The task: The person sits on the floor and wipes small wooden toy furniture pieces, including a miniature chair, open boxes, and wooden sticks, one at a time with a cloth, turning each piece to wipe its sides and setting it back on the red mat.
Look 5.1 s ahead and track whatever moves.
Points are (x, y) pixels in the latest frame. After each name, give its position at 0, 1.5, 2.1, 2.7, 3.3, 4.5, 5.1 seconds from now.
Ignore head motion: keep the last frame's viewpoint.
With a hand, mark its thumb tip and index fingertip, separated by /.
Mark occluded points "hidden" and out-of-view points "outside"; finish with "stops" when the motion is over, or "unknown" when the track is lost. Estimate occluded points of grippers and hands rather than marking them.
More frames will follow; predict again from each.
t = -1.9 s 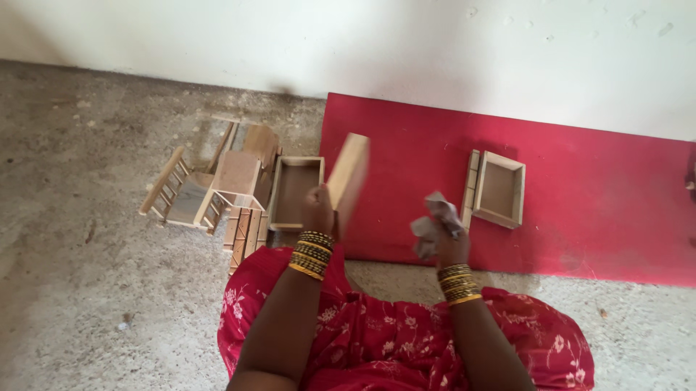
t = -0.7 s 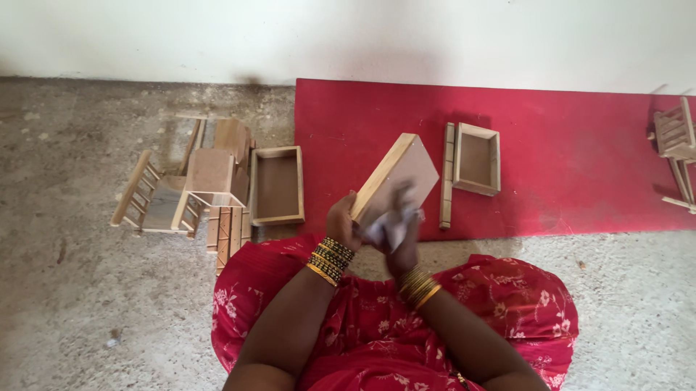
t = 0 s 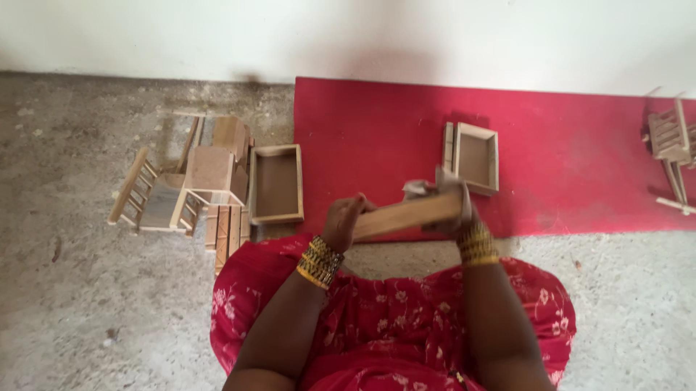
white wiping cloth: (430, 189) (378, 196) (383, 212) (398, 171) (444, 183) (405, 163) (430, 155)
shallow open wooden box: (408, 214) (380, 211) (373, 205) (396, 164) (436, 168) stops
shallow open wooden box: (276, 184) (276, 184) (276, 184) (276, 184) (276, 184) (397, 203) (402, 205)
left hand: (357, 194)/(374, 211) (364, 203)/(358, 188) (371, 204)/(352, 181) (344, 190)/(323, 174) (327, 204)/(302, 185) (363, 181)/(377, 189) (371, 187)/(382, 196)
right hand: (458, 170)/(437, 172) (357, 221)/(360, 205) (393, 189)/(380, 195) (386, 201)/(388, 201) (437, 201)/(429, 193) (394, 181)/(407, 156) (418, 172)/(439, 149)

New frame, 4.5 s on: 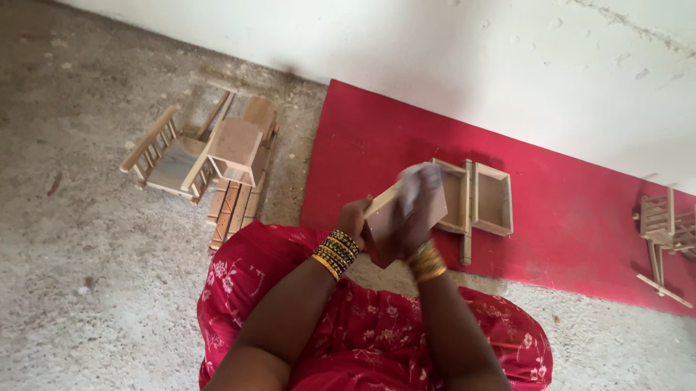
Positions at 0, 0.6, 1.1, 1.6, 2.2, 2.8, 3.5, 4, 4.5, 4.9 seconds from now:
white wiping cloth: (414, 185) (440, 182) (380, 210) (466, 190) (458, 245) (354, 226) (360, 223) (356, 221) (411, 273) (416, 266)
shallow open wooden box: (400, 220) (405, 224) (419, 204) (419, 216) (391, 230) (376, 227) (370, 229) (375, 227) (382, 210) (402, 208)
left hand: (369, 193)/(380, 204) (376, 200)/(384, 211) (365, 198)/(386, 206) (377, 195)/(392, 219) (362, 209)/(361, 185) (357, 205)/(355, 197) (362, 207)/(355, 200) (362, 207)/(356, 195) (343, 184)/(340, 174) (330, 162)/(318, 160)
right hand: (400, 200)/(418, 178) (425, 196)/(450, 179) (366, 235)/(376, 213) (453, 194)/(452, 194) (471, 223)/(460, 230) (345, 233)/(351, 231) (362, 229)/(364, 222) (348, 228)/(347, 218) (419, 235)/(410, 239) (425, 234)/(414, 243)

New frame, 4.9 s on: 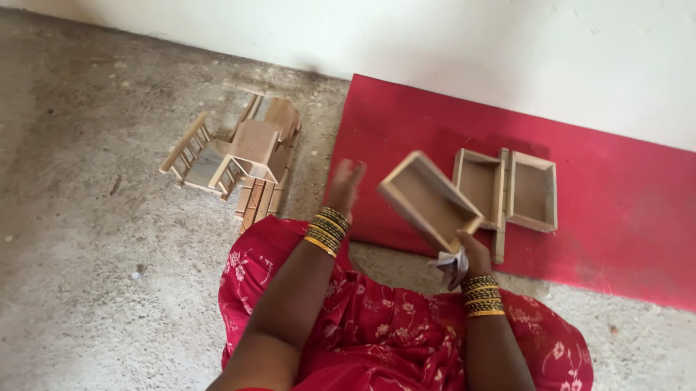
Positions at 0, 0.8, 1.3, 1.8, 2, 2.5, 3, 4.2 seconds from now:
white wiping cloth: (451, 264) (462, 246) (451, 241) (373, 182) (399, 169) (400, 210) (392, 210) (378, 227)
shallow open wooden box: (431, 203) (503, 191) stops
wooden toy vehicle with cab: (262, 139) (264, 135) (351, 170) (366, 193) (366, 196) (362, 192) (360, 186) (366, 188)
left hand: (356, 158)/(347, 157) (238, 138)/(249, 140) (320, 151)/(331, 155) (361, 185)/(379, 195) (374, 189)/(376, 205) (362, 180)/(364, 182) (355, 176)/(358, 179) (372, 180)/(371, 180)
right hand: (461, 230)/(450, 239) (478, 232)/(474, 232) (468, 223)/(455, 220) (373, 180)/(375, 177) (409, 168)/(400, 174) (396, 192)/(399, 190) (388, 192)/(384, 191) (370, 220)/(372, 201)

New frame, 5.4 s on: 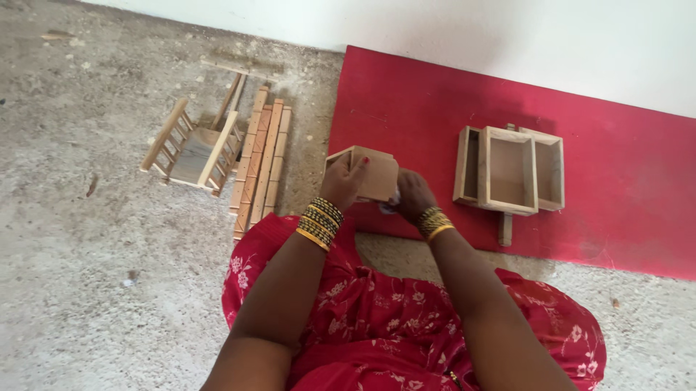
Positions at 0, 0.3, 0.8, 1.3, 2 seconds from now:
white wiping cloth: (390, 202) (404, 194) (446, 189) (412, 198) (397, 144)
wooden toy vehicle with cab: (365, 177) (367, 176) (377, 185) stops
left hand: (368, 159)/(368, 158) (373, 160)/(372, 158) (377, 190)/(372, 178) (390, 203)/(374, 194) (396, 220)/(369, 212)
right hand: (380, 198)/(384, 170) (397, 207)/(405, 169) (440, 192)/(443, 183) (406, 206)/(404, 203) (394, 146)/(385, 160)

